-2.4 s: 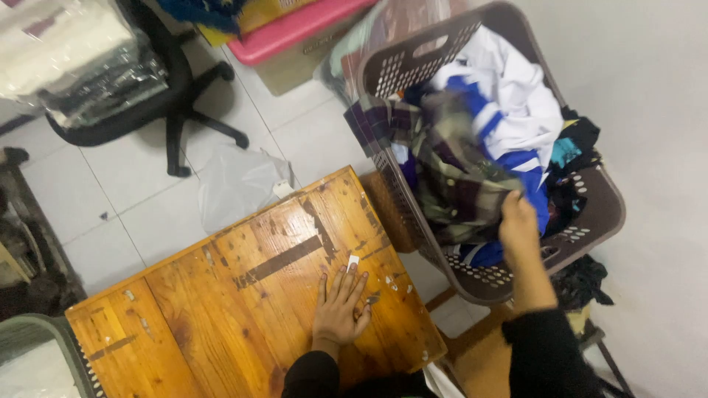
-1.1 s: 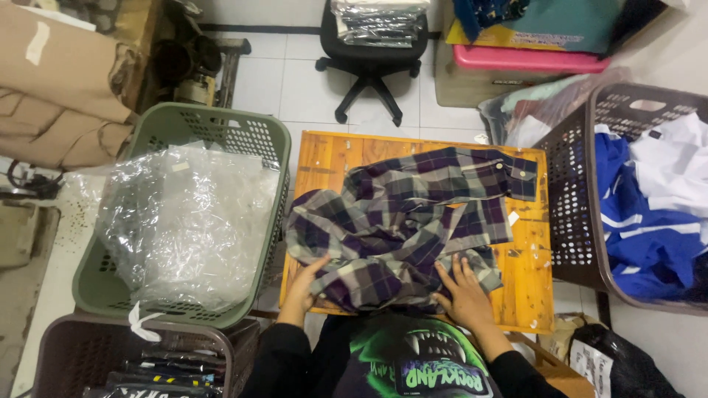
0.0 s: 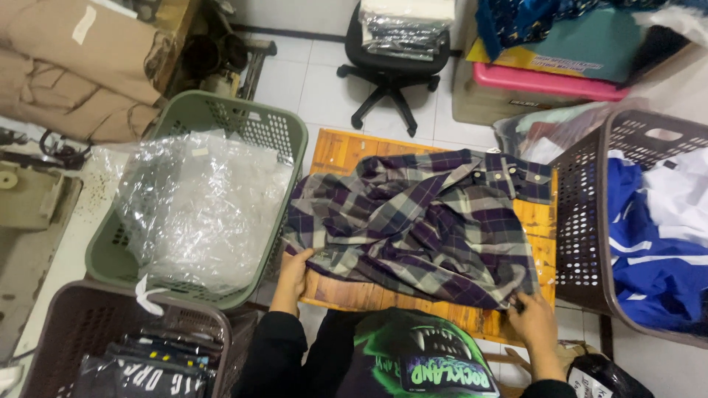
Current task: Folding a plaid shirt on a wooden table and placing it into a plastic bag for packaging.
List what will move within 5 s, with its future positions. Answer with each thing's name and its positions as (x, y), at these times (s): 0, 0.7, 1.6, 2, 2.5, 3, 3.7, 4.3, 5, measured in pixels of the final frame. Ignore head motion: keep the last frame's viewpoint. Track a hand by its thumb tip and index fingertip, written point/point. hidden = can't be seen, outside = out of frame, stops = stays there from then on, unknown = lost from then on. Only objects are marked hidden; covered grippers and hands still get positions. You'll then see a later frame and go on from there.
purple plaid shirt: (412, 229) (405, 233) (450, 256) (413, 214) (414, 208) (413, 225) (412, 236) (399, 182) (402, 251)
left hand: (316, 250)/(313, 242) (305, 262)/(301, 239) (346, 294)/(352, 295) (355, 253)/(340, 246) (307, 241)/(296, 221) (310, 198)/(316, 194) (347, 174)/(343, 180) (346, 254)/(353, 255) (356, 298)/(339, 286)
right hand: (510, 308)/(516, 294) (465, 296)/(457, 289) (495, 160)/(492, 148) (441, 247)/(454, 224) (556, 261)/(558, 247) (516, 178)/(528, 163) (487, 241)/(477, 240) (490, 263)/(481, 259) (442, 274)/(444, 275)

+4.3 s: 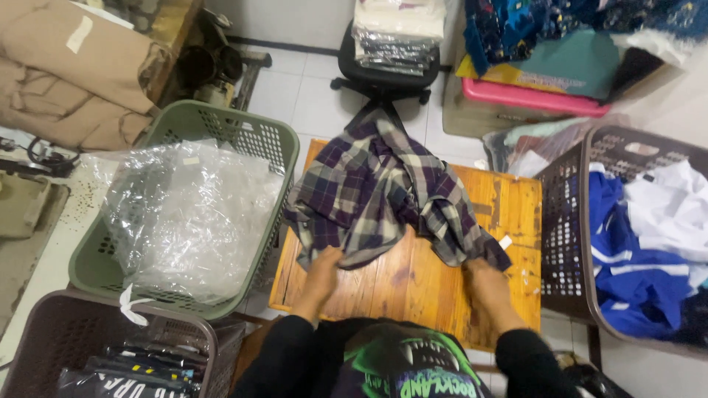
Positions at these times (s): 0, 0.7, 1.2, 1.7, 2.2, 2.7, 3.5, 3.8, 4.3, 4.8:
purple plaid shirt: (387, 193) (389, 261) (380, 266) (386, 250) (378, 249) (386, 255) (381, 255) (384, 250) (407, 151) (405, 237)
left hand: (335, 264)/(342, 265) (344, 308)/(327, 296) (339, 307)/(347, 311) (350, 313)/(351, 301) (325, 282)/(329, 274) (290, 322)/(270, 321) (295, 364)/(237, 373) (287, 322)/(284, 328) (262, 163)/(253, 157) (287, 288)/(258, 275)
right hand: (476, 274)/(468, 270) (429, 285)/(432, 285) (461, 236)/(462, 229) (421, 277)/(426, 248) (498, 267)/(499, 256) (470, 302)/(484, 353) (463, 342)/(486, 350) (472, 311)/(470, 322) (576, 170)/(581, 165) (511, 348)/(518, 343)

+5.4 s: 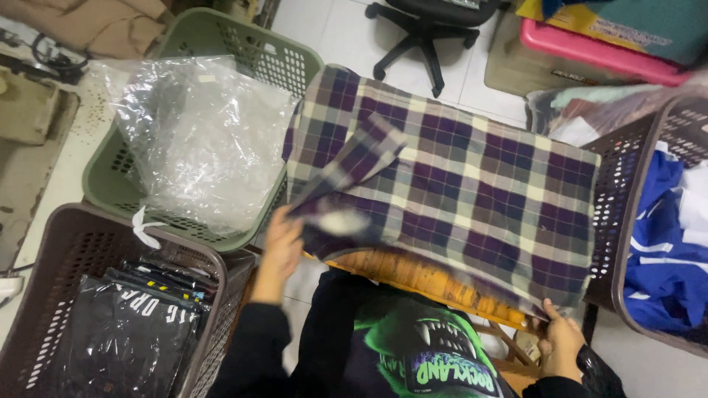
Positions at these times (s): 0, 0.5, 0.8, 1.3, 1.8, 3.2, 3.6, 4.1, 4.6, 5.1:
purple plaid shirt: (440, 188) (431, 204) (437, 199) (438, 205) (441, 207) (421, 200) (438, 189) (440, 180) stops
left hand: (303, 226)/(297, 208) (283, 309)/(275, 311) (311, 238)/(279, 246) (265, 280)/(269, 273) (256, 351)/(253, 346) (265, 258)/(267, 265) (311, 169)/(289, 168) (345, 238)/(307, 212) (348, 212)/(339, 219) (308, 184)/(298, 173)
right hand: (546, 298)/(560, 319) (548, 319)/(554, 326) (540, 319)/(549, 329) (550, 328)/(550, 328) (544, 330)/(548, 348) (558, 349)/(561, 345) (591, 271)/(592, 262) (505, 269)/(515, 258) (483, 279)/(489, 259) (492, 284)/(502, 257)

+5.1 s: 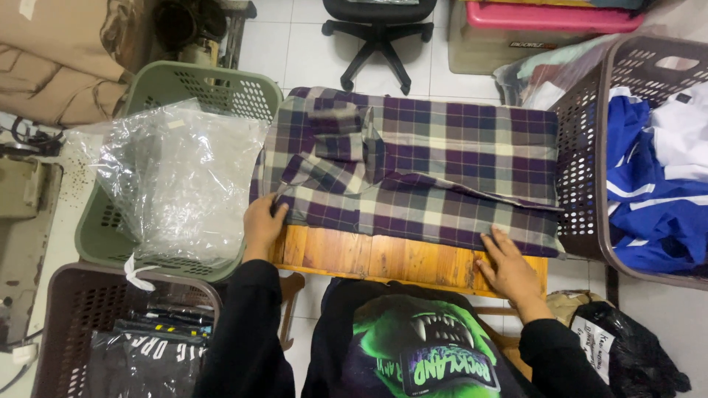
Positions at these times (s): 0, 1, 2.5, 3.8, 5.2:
purple plaid shirt: (407, 171) (395, 183) (399, 182) (402, 184) (404, 190)
left hand: (283, 202)/(273, 193) (259, 253)/(243, 247) (316, 196)/(294, 187) (285, 225)/(269, 220) (352, 209)/(355, 192)
right hand: (480, 262)/(483, 234) (537, 279)/(549, 268) (530, 226)/(532, 215) (546, 235)/(557, 233) (511, 222)/(512, 217)

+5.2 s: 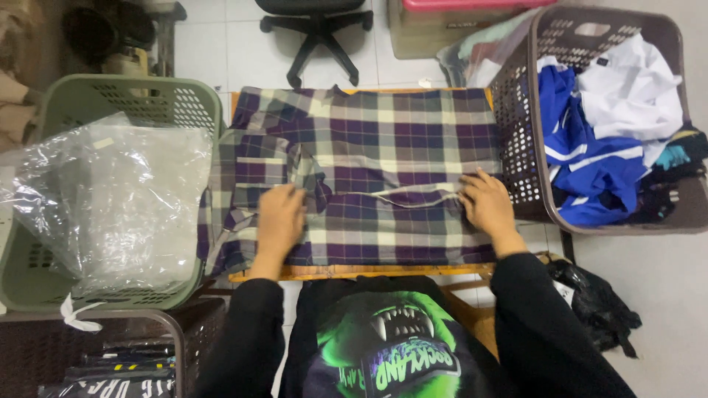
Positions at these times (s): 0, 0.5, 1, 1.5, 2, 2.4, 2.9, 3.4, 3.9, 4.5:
purple plaid shirt: (354, 182) (360, 179) (359, 177) (365, 184) (375, 178) (368, 179) (364, 178) (357, 183) (348, 182) (341, 183)
left hand: (303, 209)/(303, 191) (351, 206)/(346, 194) (348, 242)/(354, 221) (222, 257)/(207, 250) (238, 276)/(223, 258) (200, 266)/(205, 256) (226, 266)/(229, 278) (226, 273)/(215, 279) (302, 256)/(292, 233) (253, 263)/(220, 251)
right hand: (462, 199)/(463, 195) (490, 230)/(497, 224) (474, 228)/(490, 207) (500, 239)/(516, 253) (528, 232)/(532, 235) (530, 232)/(530, 232) (518, 235)/(530, 234) (441, 243)/(459, 218) (388, 254)/(395, 219) (321, 226)/(321, 201)

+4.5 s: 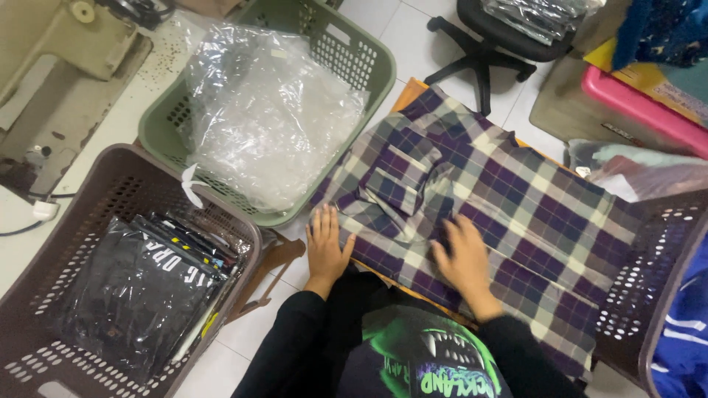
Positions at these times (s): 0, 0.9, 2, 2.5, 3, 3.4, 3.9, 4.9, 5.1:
purple plaid shirt: (481, 221) (475, 213) (481, 227) (486, 226) (505, 232) (481, 221) (489, 227) (492, 226) (487, 232)
left hand: (354, 237)/(334, 210) (351, 237)/(332, 209) (349, 231)/(320, 208) (348, 226)/(323, 205) (349, 226)/(330, 202) (346, 231)/(336, 215) (344, 229)/(341, 221) (389, 244)/(395, 217) (402, 251)/(405, 221)
right hand: (436, 245)/(450, 224) (401, 193)/(408, 198) (620, 318)/(600, 275) (620, 331)/(608, 310) outside (595, 323)/(592, 311) (598, 332)/(640, 323) (548, 333)/(575, 320) (555, 342)/(580, 332)

